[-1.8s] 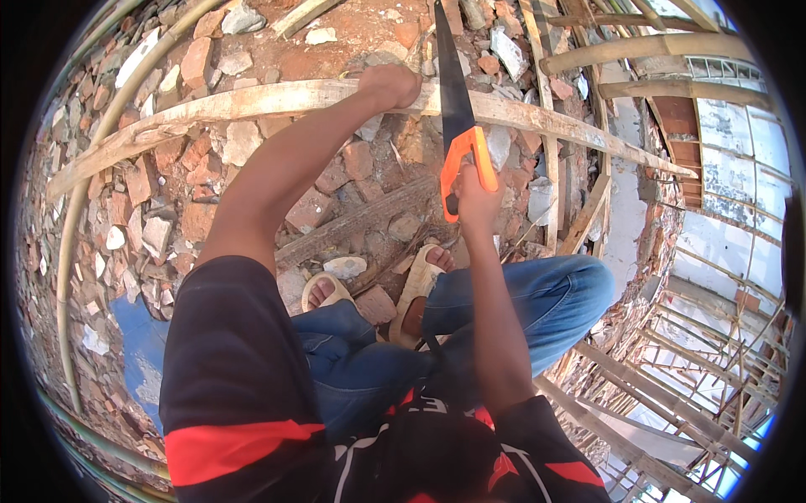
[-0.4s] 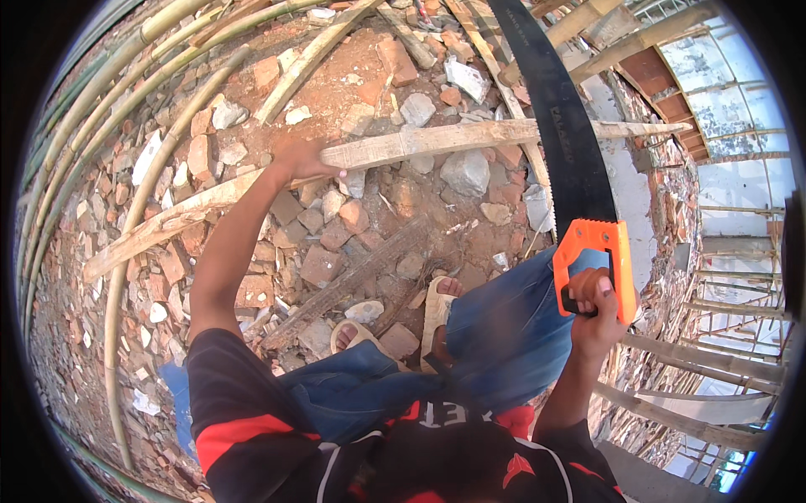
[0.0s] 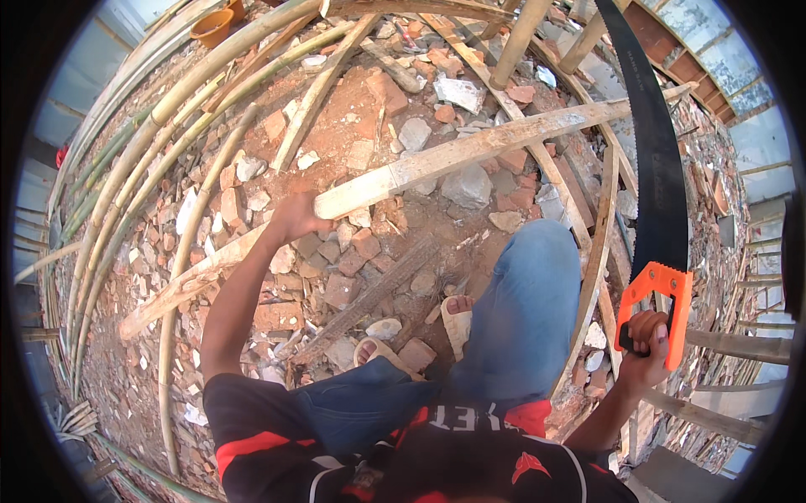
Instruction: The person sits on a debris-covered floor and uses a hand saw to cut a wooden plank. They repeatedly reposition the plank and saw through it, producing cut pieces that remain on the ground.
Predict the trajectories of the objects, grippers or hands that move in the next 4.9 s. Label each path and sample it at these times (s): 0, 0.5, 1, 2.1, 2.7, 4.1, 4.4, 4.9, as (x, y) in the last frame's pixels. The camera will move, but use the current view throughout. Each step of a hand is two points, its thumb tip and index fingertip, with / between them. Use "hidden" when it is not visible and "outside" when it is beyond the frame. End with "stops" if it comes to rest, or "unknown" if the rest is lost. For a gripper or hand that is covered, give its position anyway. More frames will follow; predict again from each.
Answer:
hand saw with orange handle: (661, 195) (579, 175) (501, 219) (510, 224) (508, 258) (516, 252) (495, 219) (512, 246)
long wooden plank: (378, 185) (383, 219) (372, 223) (388, 242) (394, 243) (370, 250) stops
left hand: (330, 230)/(316, 208) (348, 271)/(312, 238) (349, 260)/(319, 240) (411, 253)/(379, 221) (411, 262)/(379, 228) (408, 254)/(380, 227) (414, 257)/(383, 231) (409, 251)/(380, 225)
right hand: (658, 324)/(646, 347) (599, 272)/(593, 290) (528, 305)/(529, 308) (542, 304)/(540, 312) (543, 328)/(540, 342) (559, 326)/(561, 336) (535, 295)/(540, 305) (547, 298)/(548, 309)

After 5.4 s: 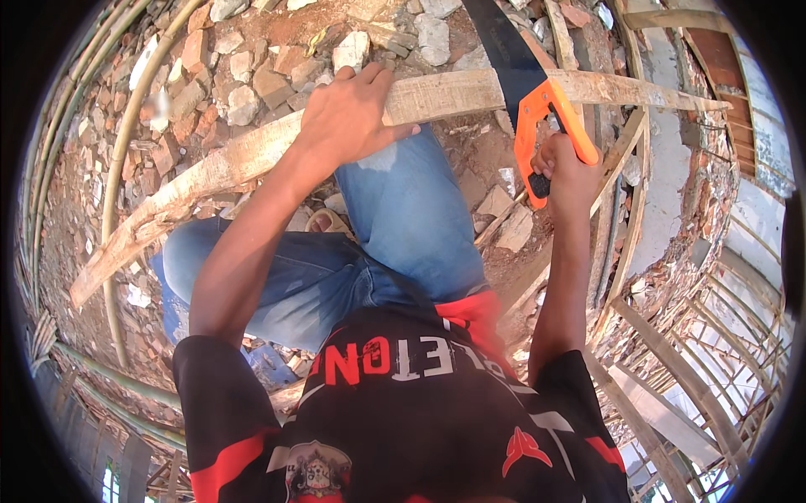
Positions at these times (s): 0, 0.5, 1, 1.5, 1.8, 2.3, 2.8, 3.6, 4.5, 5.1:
hand saw with orange handle: (519, 75) (519, 128) (523, 134) (499, 49) (527, 45) (501, 61) (516, 123) (510, 135) (518, 134) (526, 156)
long wooden plank: (365, 108) (358, 111) (365, 106) (334, 123) (356, 98) (396, 99) (396, 100) (395, 108) (384, 107) (364, 110)
left hand: (409, 128)/(382, 87) (406, 123)/(373, 84) (407, 120)/(379, 79) (291, 172)/(257, 136) (280, 156)/(237, 125) (398, 141)/(371, 77) (426, 121)/(389, 75) (427, 126)/(395, 91) (434, 124)/(405, 89) (427, 120)/(398, 86)
right hand: (539, 169)/(540, 183) (542, 229)/(537, 238) (543, 197)/(541, 210) (524, 137)/(529, 156) (542, 130)/(541, 146) (509, 127)/(507, 141) (536, 212)/(534, 226) (532, 228)/(527, 236) (541, 211)/(539, 224) (550, 238)/(543, 246)

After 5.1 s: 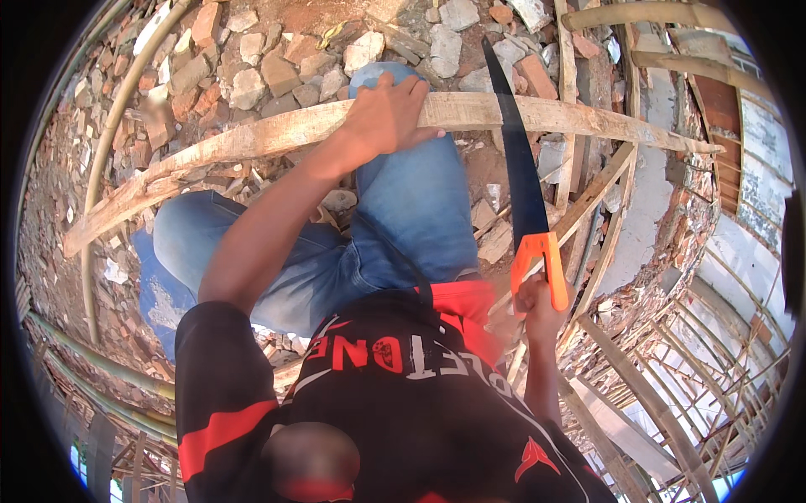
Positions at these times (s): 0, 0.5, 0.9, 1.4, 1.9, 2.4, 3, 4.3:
hand saw with orange handle: (524, 182) (524, 183) (515, 152) (519, 125) (522, 190) (510, 180) (516, 122) (511, 208)
left hand: (437, 135)/(415, 97) (439, 138)/(420, 100) (437, 133)/(419, 96) (438, 137)/(417, 95) (398, 115)/(362, 82) (314, 125)/(268, 140) (322, 122)/(276, 134) (318, 121)/(272, 134)
right hand: (535, 261)/(528, 267) (535, 249)/(528, 259) (528, 236)/(525, 241) (522, 224)/(521, 237) (531, 286)/(525, 293) (525, 275)/(517, 273) (509, 211)/(505, 220) (517, 277)/(512, 285)

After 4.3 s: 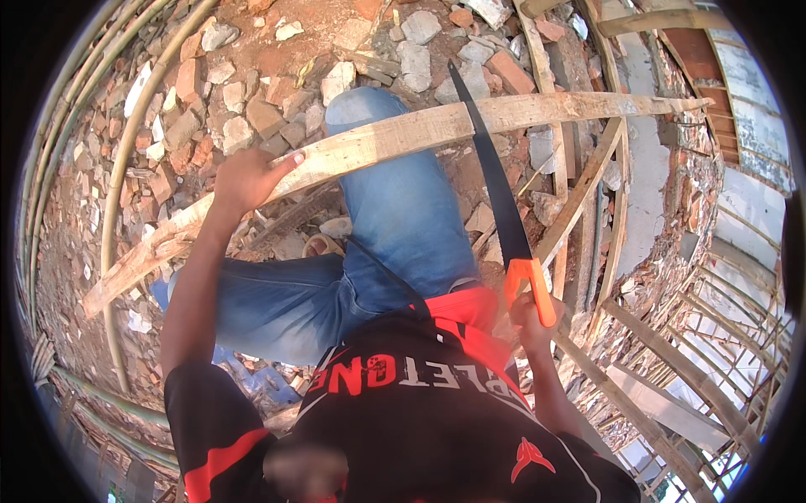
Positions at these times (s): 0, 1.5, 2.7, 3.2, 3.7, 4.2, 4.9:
hand saw with orange handle: (502, 204) (501, 189) (488, 145) (496, 146) (491, 218) (480, 163) (500, 172)
long wooden plank: (371, 143) (371, 152) (364, 150) (363, 157) (386, 147) (375, 128) (360, 107)
left hand: (301, 157)/(263, 177) (299, 162)/(263, 184) (296, 166)/(265, 188) (298, 176)/(278, 196) (336, 197)/(321, 159) (335, 190)/(325, 155) (318, 170)/(317, 139)
right hand: (521, 271)/(517, 279) (519, 259)/(514, 265) (497, 239)/(492, 241) (513, 234)/(509, 242) (496, 292)/(498, 289) (504, 263)/(500, 257) (527, 269)/(529, 272)

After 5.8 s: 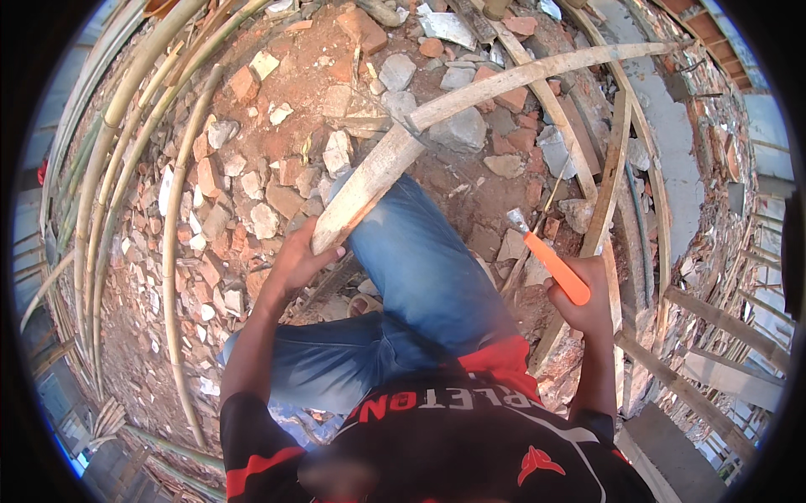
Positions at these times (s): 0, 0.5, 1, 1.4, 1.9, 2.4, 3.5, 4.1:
hand saw with orange handle: (485, 199) (480, 214) (479, 174) (458, 172) (502, 200) (524, 210) (505, 204) (505, 204)
long wooden plank: (363, 189) (366, 195) (354, 171) (352, 177) (341, 175) (324, 173) (265, 196) (298, 232)
shorter wooden plank piece: hidden hidden hidden hidden hidden hidden (561, 3) (606, 56)
left hand: (339, 251)/(326, 220) (342, 244)/(328, 217) (334, 239)/(334, 210) (335, 244)/(334, 215) (325, 238)/(324, 214) (320, 234)/(308, 206) (280, 224)/(255, 185) (296, 279)/(291, 225)
right hand: (554, 289)/(559, 290) (534, 282)/(537, 282) (546, 258)/(547, 257) (511, 243)/(512, 243) (567, 278)/(573, 275) (533, 288)/(539, 292) (446, 34)/outside (549, 102)/(524, 37)

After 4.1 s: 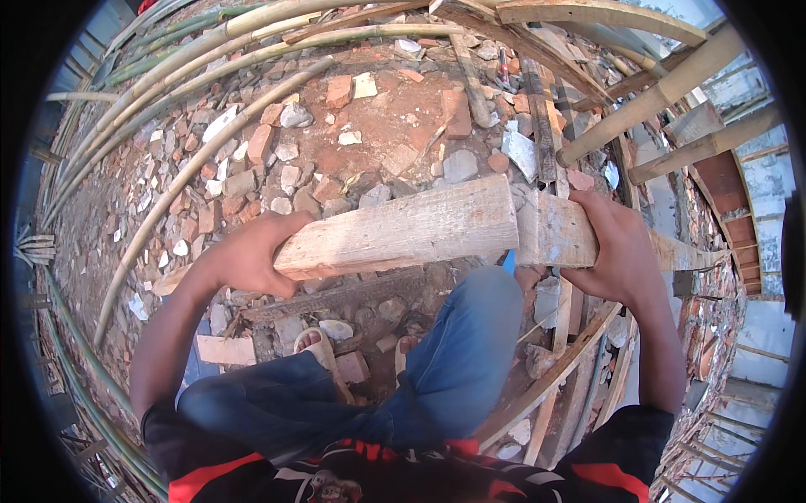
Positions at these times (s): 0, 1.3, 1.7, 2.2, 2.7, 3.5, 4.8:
long wooden plank: (315, 249) (327, 206) (317, 208) (292, 221) (275, 261) (266, 259) (218, 239)
shorter wooden plank piece: (623, 241) (570, 242) (559, 241) (560, 246) (559, 249) (581, 251) (569, 266)
left hand: (291, 284)/(313, 240) (328, 231)/(323, 191) (346, 218)/(345, 192) (350, 205)/(349, 199) (267, 257)/(255, 257) (232, 251)/(227, 249) (257, 227)/(241, 251)
right hand: (562, 259)/(571, 202) (483, 258)/(475, 232) (475, 254)/(473, 230) (480, 262)/(475, 241) (478, 266)/(468, 234) (491, 268)/(489, 238) (473, 289)/(467, 250)

